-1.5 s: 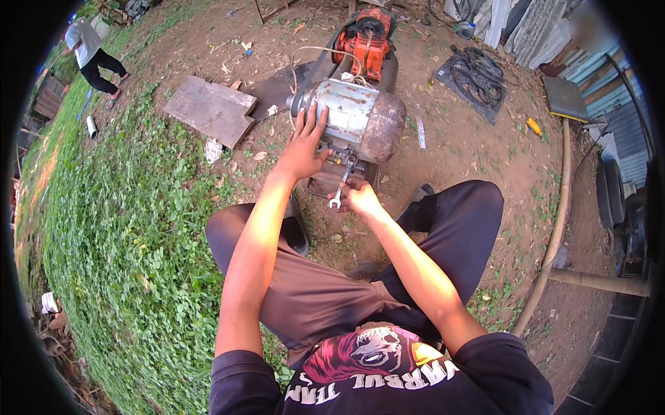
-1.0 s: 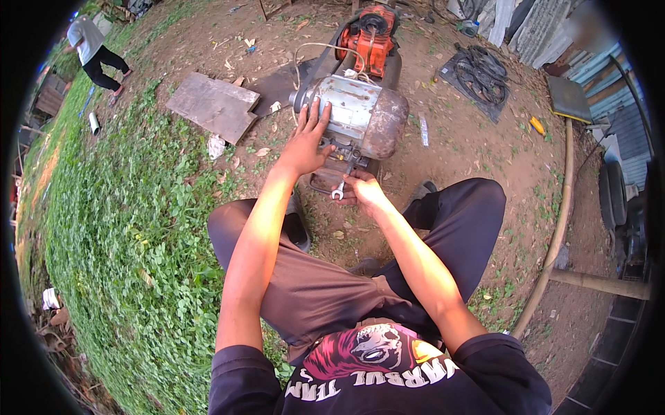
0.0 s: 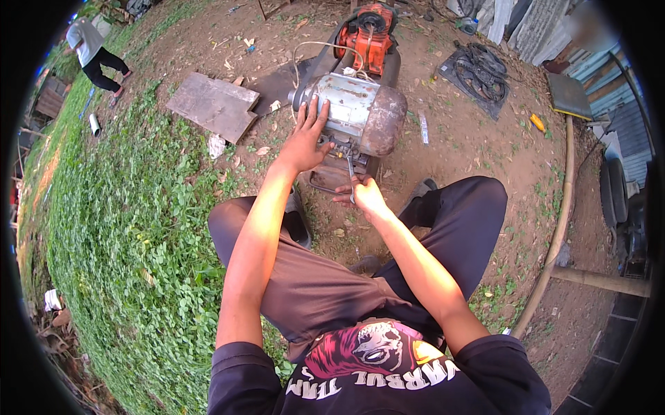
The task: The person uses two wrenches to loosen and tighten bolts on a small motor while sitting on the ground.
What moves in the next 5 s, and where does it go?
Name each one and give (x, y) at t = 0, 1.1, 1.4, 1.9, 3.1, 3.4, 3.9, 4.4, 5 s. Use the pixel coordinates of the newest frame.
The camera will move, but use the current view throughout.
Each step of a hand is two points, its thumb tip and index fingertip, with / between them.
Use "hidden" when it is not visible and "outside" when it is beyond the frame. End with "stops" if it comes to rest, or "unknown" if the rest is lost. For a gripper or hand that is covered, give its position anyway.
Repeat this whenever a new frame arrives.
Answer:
silver combination wrench: (352, 178) (365, 165) (356, 174) (359, 176) (385, 173) (380, 172) (356, 169) (378, 164) (368, 170)
right hand: (354, 175)/(351, 178) (372, 169)/(369, 176) (360, 175)/(352, 177) (361, 177)/(356, 181) (393, 177)/(390, 185) (388, 176)/(383, 185) (358, 172)/(351, 178) (388, 162)/(385, 169) (377, 172)/(369, 177)

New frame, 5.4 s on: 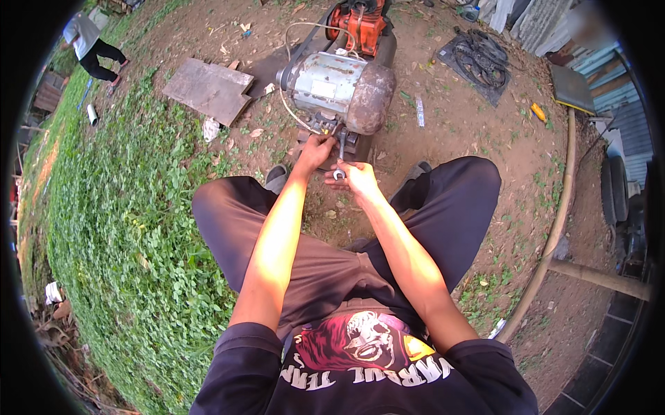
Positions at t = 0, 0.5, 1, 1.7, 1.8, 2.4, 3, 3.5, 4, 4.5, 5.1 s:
silver combination wrench: (341, 155) (369, 143) (363, 150) (369, 141) (365, 140) (346, 152) (346, 153) (370, 137) (369, 138) (359, 142) (339, 156)
right hand: (340, 160)/(334, 169) (386, 140)/(380, 148) (379, 155)/(372, 158) (395, 138)/(383, 141) (392, 142)/(381, 144) (350, 163)/(349, 166) (347, 162)/(350, 168) (395, 135)/(388, 142) (394, 140)/(387, 144) (381, 147)/(374, 151) (339, 166)/(340, 173)

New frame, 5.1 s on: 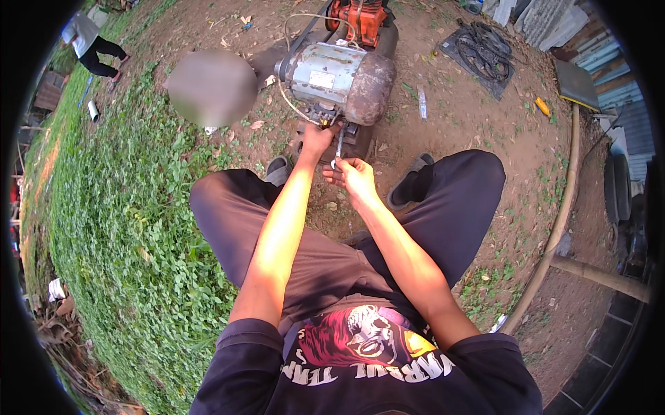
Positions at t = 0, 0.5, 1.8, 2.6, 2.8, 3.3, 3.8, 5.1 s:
silver combination wrench: (339, 147) (371, 130) (366, 132) (339, 145) (354, 139) (369, 132) (371, 131) (372, 128)
right hand: (339, 157)/(340, 164) (394, 132)/(389, 141) (387, 134)/(378, 136) (337, 150)/(341, 154) (360, 146)/(361, 152) (394, 134)/(385, 136) (395, 135)/(386, 134) (394, 125)/(386, 130)

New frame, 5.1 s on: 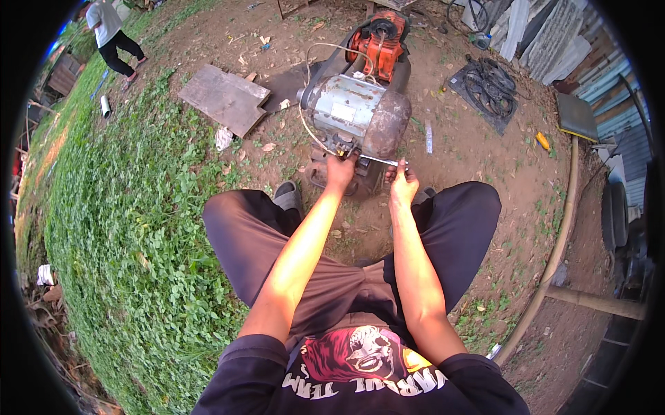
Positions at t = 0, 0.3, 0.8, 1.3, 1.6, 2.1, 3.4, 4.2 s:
silver combination wrench: (382, 161) (380, 163) (380, 166) (351, 183) (350, 181) (348, 179) (379, 166) (357, 177)
right hand: (403, 159)/(396, 164) (401, 164)/(393, 166) (398, 170)/(391, 171) (356, 194)/(358, 191) (346, 197)/(348, 190) (343, 193)/(346, 188) (401, 169)/(390, 168) (354, 188)/(357, 188)

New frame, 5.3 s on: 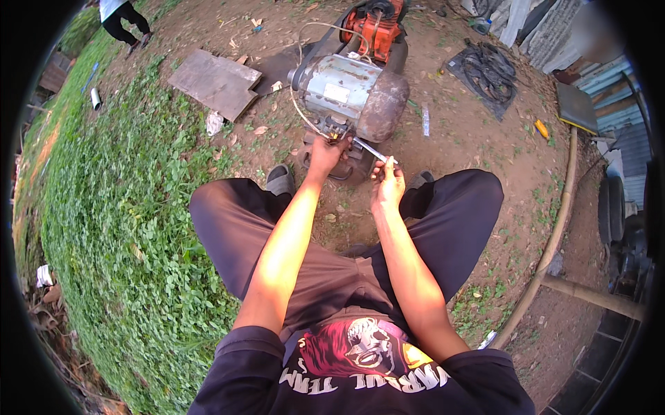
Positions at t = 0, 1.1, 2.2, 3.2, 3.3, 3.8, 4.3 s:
silver combination wrench: (374, 151) (366, 152) (354, 161) (380, 147) (378, 148) (378, 145) (391, 154)
right hand: (393, 158)/(387, 161) (384, 160)/(379, 158) (355, 175)/(357, 172) (405, 152)/(399, 148) (404, 153)/(398, 149) (402, 146)/(394, 147) (414, 154)/(405, 156)

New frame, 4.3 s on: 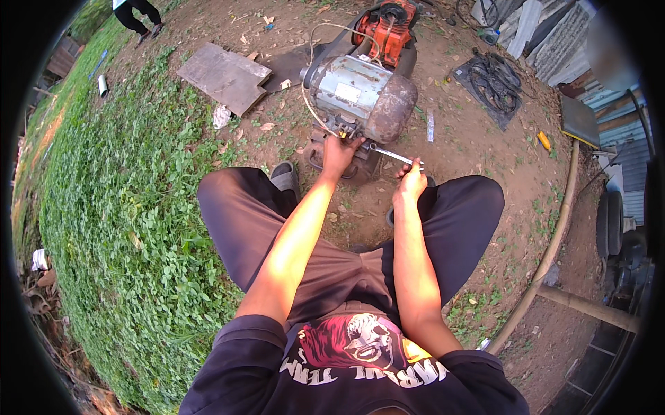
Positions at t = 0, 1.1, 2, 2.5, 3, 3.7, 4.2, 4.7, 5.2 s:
silver combination wrench: (396, 157) (388, 154) (388, 154) (389, 158) (391, 185) (373, 171) (378, 170) (371, 170) (369, 172)
left hand: (363, 139)/(354, 139) (360, 139)/(356, 145) (361, 139)/(352, 145) (361, 136)/(352, 147) (344, 144)/(342, 145) (357, 135)/(349, 147) (358, 135)/(352, 143) (358, 135)/(351, 143) (352, 134)/(348, 145)
right hand: (419, 158)/(409, 159) (410, 157)/(400, 157) (411, 159)/(403, 158) (412, 162)/(404, 162) (409, 158)/(399, 166) (370, 141)/(370, 147) stops

